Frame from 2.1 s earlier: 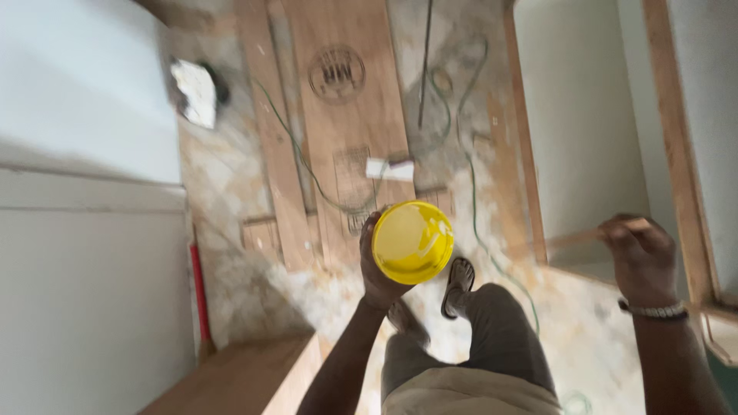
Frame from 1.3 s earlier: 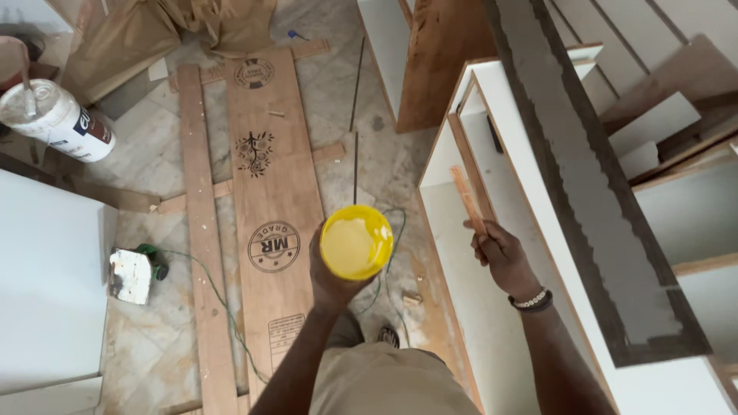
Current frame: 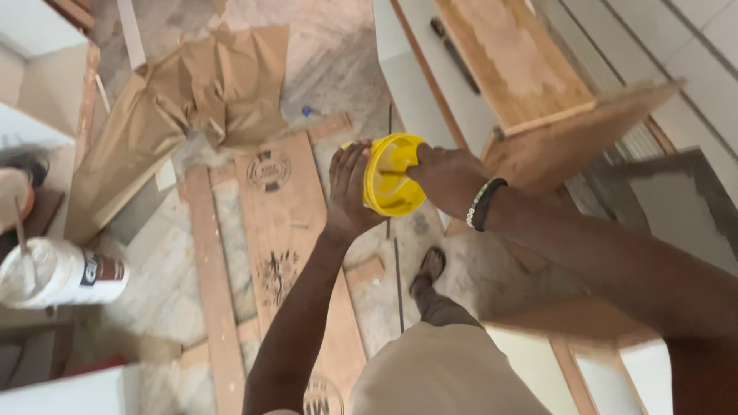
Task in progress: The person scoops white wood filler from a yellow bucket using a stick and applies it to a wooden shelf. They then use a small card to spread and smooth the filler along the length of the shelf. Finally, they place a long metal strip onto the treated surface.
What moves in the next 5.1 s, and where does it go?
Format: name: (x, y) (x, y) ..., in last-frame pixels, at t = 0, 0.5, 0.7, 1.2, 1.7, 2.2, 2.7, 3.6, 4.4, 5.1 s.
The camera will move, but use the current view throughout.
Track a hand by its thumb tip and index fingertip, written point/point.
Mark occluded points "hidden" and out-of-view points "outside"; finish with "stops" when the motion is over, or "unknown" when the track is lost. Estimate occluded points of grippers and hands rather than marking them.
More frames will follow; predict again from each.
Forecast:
yellow bucket: (390, 174) outside outside outside outside outside outside outside outside outside
flat wooden stick: (398, 174) (407, 11) outside outside outside (492, 39) (487, 32) outside outside (492, 44)
left hand: (403, 199)/(365, 150) (412, 30)/outside outside outside outside outside outside outside outside outside
right hand: (428, 183)/(418, 178) (411, 19)/(397, 10) outside outside outside (493, 53)/(497, 59) (501, 41)/(498, 55) outside outside (479, 69)/(491, 64)

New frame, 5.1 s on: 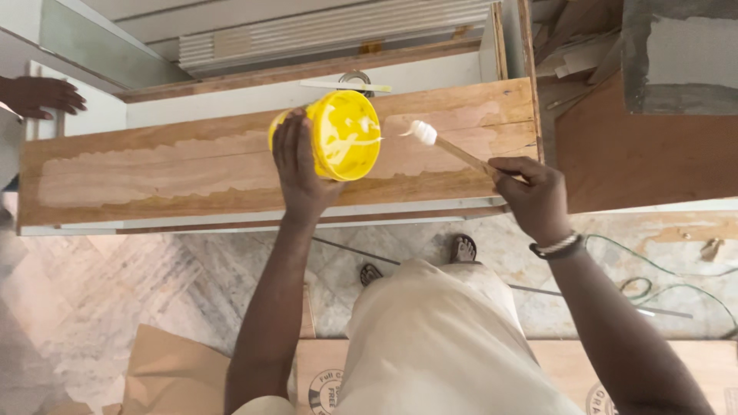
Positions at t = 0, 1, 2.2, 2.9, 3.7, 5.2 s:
yellow bucket: (339, 136) (297, 185) (159, 206) (182, 160) (158, 152) (108, 174)
flat wooden stick: (461, 154) (414, 168) (185, 226) (307, 169) (289, 191) (145, 195)
left hand: (357, 154)/(305, 121) (321, 196)/(251, 179) (188, 220)/(117, 206) (219, 177)/(141, 150) (186, 164)/(103, 142) (137, 191)/(70, 174)
right hand: (496, 175)/(492, 161) (453, 178)/(446, 165) (201, 230)/(199, 222) (339, 203)/(329, 189) (304, 217)/(304, 212) (168, 193)/(161, 191)

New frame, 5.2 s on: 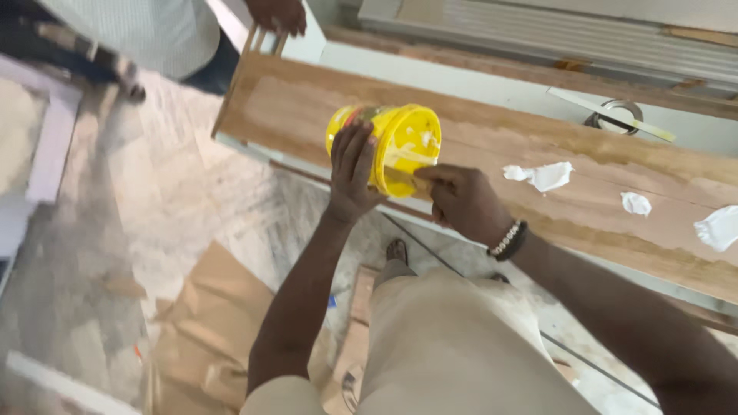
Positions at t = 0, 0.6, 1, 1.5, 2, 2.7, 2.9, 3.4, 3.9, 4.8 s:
yellow bucket: (394, 146) (349, 119) (331, 114) (311, 135) (336, 141) (329, 132) (321, 123) (245, 97) (204, 90) (308, 99)
flat wooden stick: (404, 178) (462, 189) (427, 185) (438, 174) (333, 130) (346, 152) (342, 157) (338, 139) (318, 156) (317, 108)
left hand: (401, 171)/(371, 137) (366, 148)/(319, 99) (354, 147)/(294, 92) (333, 159)/(269, 115) (356, 163)/(298, 123) (349, 157)/(302, 127) (338, 144)/(294, 119) (269, 119)/(211, 84) (241, 119)/(152, 77) (316, 128)/(278, 73)
right hand: (436, 189)/(419, 179) (486, 227)/(482, 212) (424, 242)/(422, 214) (463, 215)/(459, 196) (364, 170)/(345, 140) (375, 160)/(355, 154) (369, 159)/(352, 153) (368, 163)/(361, 152) (327, 205)/(317, 180) (348, 154)/(327, 125)

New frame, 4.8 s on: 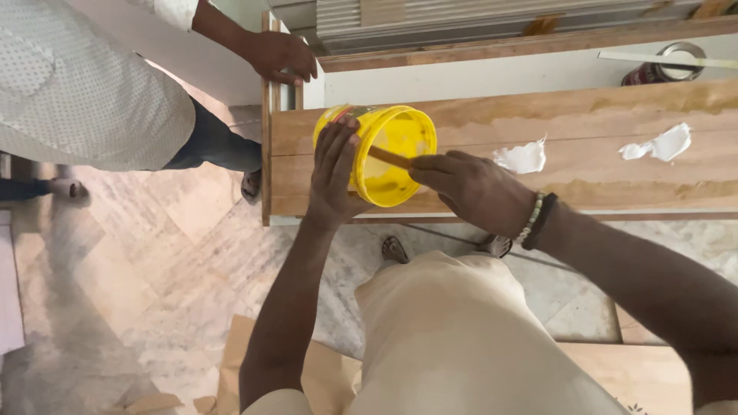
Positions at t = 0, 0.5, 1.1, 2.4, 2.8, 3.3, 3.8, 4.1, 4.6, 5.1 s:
yellow bucket: (385, 153) (405, 146) (373, 142) (296, 176) (293, 189) (311, 190) (294, 174) (251, 186) (177, 192) (195, 183)
flat wooden stick: (392, 158) (425, 157) (424, 199) (391, 203) (279, 189) (323, 196) (319, 182) (273, 228) (330, 216) (299, 198)
left hand: (393, 178)/(354, 138) (410, 168)/(387, 139) (389, 178)/(349, 127) (317, 194)/(243, 162) (329, 217)/(248, 176) (337, 205)/(269, 179) (322, 204)/(267, 163) (275, 207)/(222, 177) (214, 211)/(123, 185) (233, 212)/(145, 174)
right hand: (441, 194)/(412, 173) (457, 180)/(437, 161) (457, 227)/(448, 213) (454, 252)/(439, 228) (326, 223)/(296, 203) (369, 203)/(344, 198) (354, 203)/(336, 185) (289, 237)/(276, 223) (352, 244)/(345, 230) (315, 241)/(303, 221)

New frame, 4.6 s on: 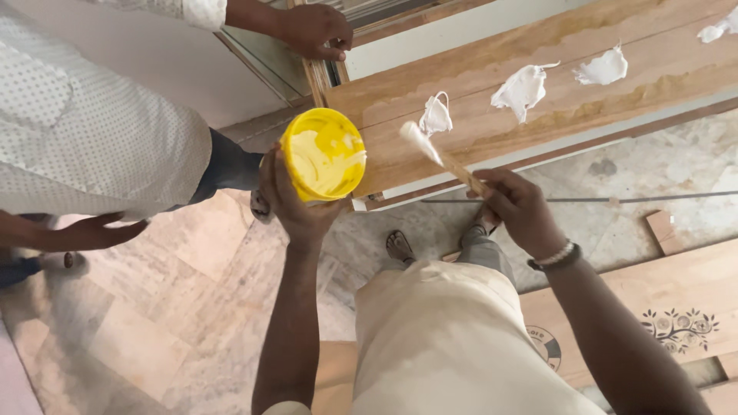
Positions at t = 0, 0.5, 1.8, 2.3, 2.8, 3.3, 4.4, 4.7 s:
yellow bucket: (323, 156) (336, 145) (715, 42) outside outside (645, 18) outside outside
flat wooden stick: (454, 167) (416, 155) (695, 93) outside outside (681, 118) outside outside
left hand: (352, 174)/(280, 151) (368, 174)/(296, 138) (694, 85)/(720, 18) outside outside (646, 86)/outside outside outside
right hand: (485, 192)/(474, 179) (438, 197)/(422, 179) (714, 108)/(693, 97) outside outside (675, 174)/(678, 150) outside outside

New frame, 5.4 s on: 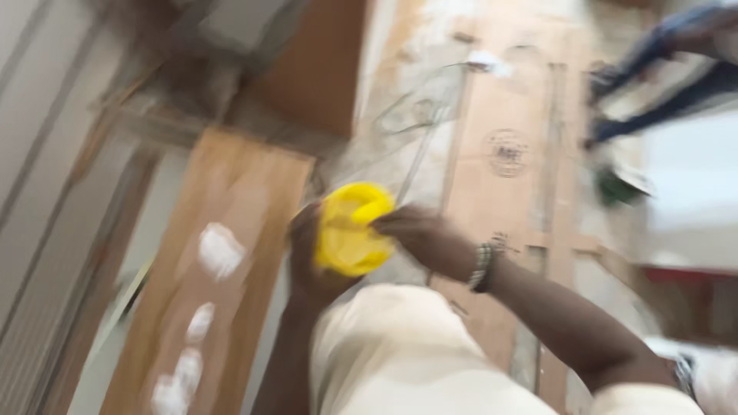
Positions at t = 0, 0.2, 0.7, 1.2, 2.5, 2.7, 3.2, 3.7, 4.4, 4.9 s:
yellow bucket: (355, 228) (349, 200) (364, 118) (445, 88) (537, 66) (432, 112) (280, 339) (353, 245) (694, 110) (722, 153)
flat wooden stick: (360, 228) (359, 222) (374, 136) (452, 82) (522, 103) (493, 121) (263, 152) (390, 197) (734, 106) outside
left hand: (376, 256)/(322, 213) (368, 226)/(311, 185) (383, 145)/(334, 93) (451, 125)/(428, 59) (527, 104)/(530, 29) (450, 147)/(410, 89) (330, 345)/(243, 360) (383, 266)/(318, 240) (673, 145)/(689, 54) outside/(703, 6)
right hand: (398, 239)/(375, 229) (400, 224)/(381, 220) (404, 140)/(388, 139) (483, 103)/(470, 89) (558, 119)/(544, 115) (551, 143)/(537, 135) (317, 167)/(291, 158) (436, 172)/(421, 172) (622, 144)/(685, 109) (670, 170)/(729, 159)

